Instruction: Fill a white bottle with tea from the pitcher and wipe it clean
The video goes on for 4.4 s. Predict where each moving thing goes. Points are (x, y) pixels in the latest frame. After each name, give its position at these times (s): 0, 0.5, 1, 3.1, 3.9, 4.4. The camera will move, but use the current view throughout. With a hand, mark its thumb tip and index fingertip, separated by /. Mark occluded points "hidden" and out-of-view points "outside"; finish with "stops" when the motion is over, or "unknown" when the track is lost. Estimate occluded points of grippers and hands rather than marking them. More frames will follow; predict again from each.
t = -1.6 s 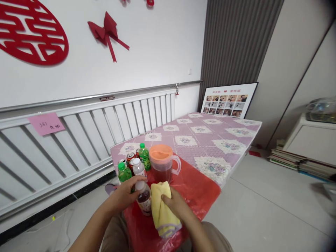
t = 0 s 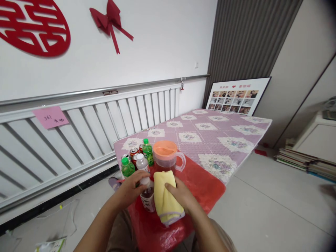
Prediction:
yellow cloth: (167, 197) (167, 203) (168, 208) (194, 195) stops
right hand: (165, 184)/(163, 179) (166, 189)/(163, 184) (165, 193)/(162, 187) (171, 175)/(175, 189) (166, 174)/(169, 192) (165, 181)/(164, 188)

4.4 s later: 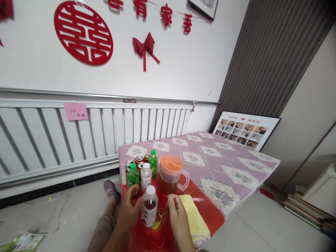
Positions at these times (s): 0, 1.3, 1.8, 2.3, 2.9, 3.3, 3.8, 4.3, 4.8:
white-capped bottle of tea: (150, 207) (150, 204) (150, 203) (151, 202) (151, 201) (151, 199) (151, 196) (154, 196) (154, 194)
yellow cloth: (195, 218) (187, 219) (173, 206) (156, 189) (171, 208) (166, 211) (167, 206) (174, 209) (167, 215)
left hand: (141, 195)/(137, 186) (152, 208)/(145, 194) (151, 210)/(146, 194) unknown
right hand: (169, 195)/(166, 202) (192, 215)/(193, 206) unknown

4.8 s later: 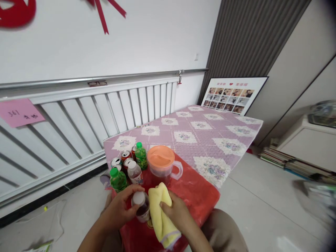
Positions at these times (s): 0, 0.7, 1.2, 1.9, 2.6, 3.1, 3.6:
yellow cloth: (163, 214) (158, 210) (163, 206) (164, 210) (166, 206) (161, 213) (158, 203)
left hand: (136, 204)/(144, 190) (138, 202)/(140, 191) (138, 205)/(139, 187) (137, 205)/(143, 190) (141, 209)/(139, 185) (138, 204)/(141, 189) (141, 210)/(139, 190)
right hand: (162, 202)/(160, 192) (158, 199)/(155, 189) (162, 194)/(160, 187) (163, 199)/(161, 192) (164, 194)/(162, 187) (161, 204)/(157, 194) (158, 190)/(156, 183)

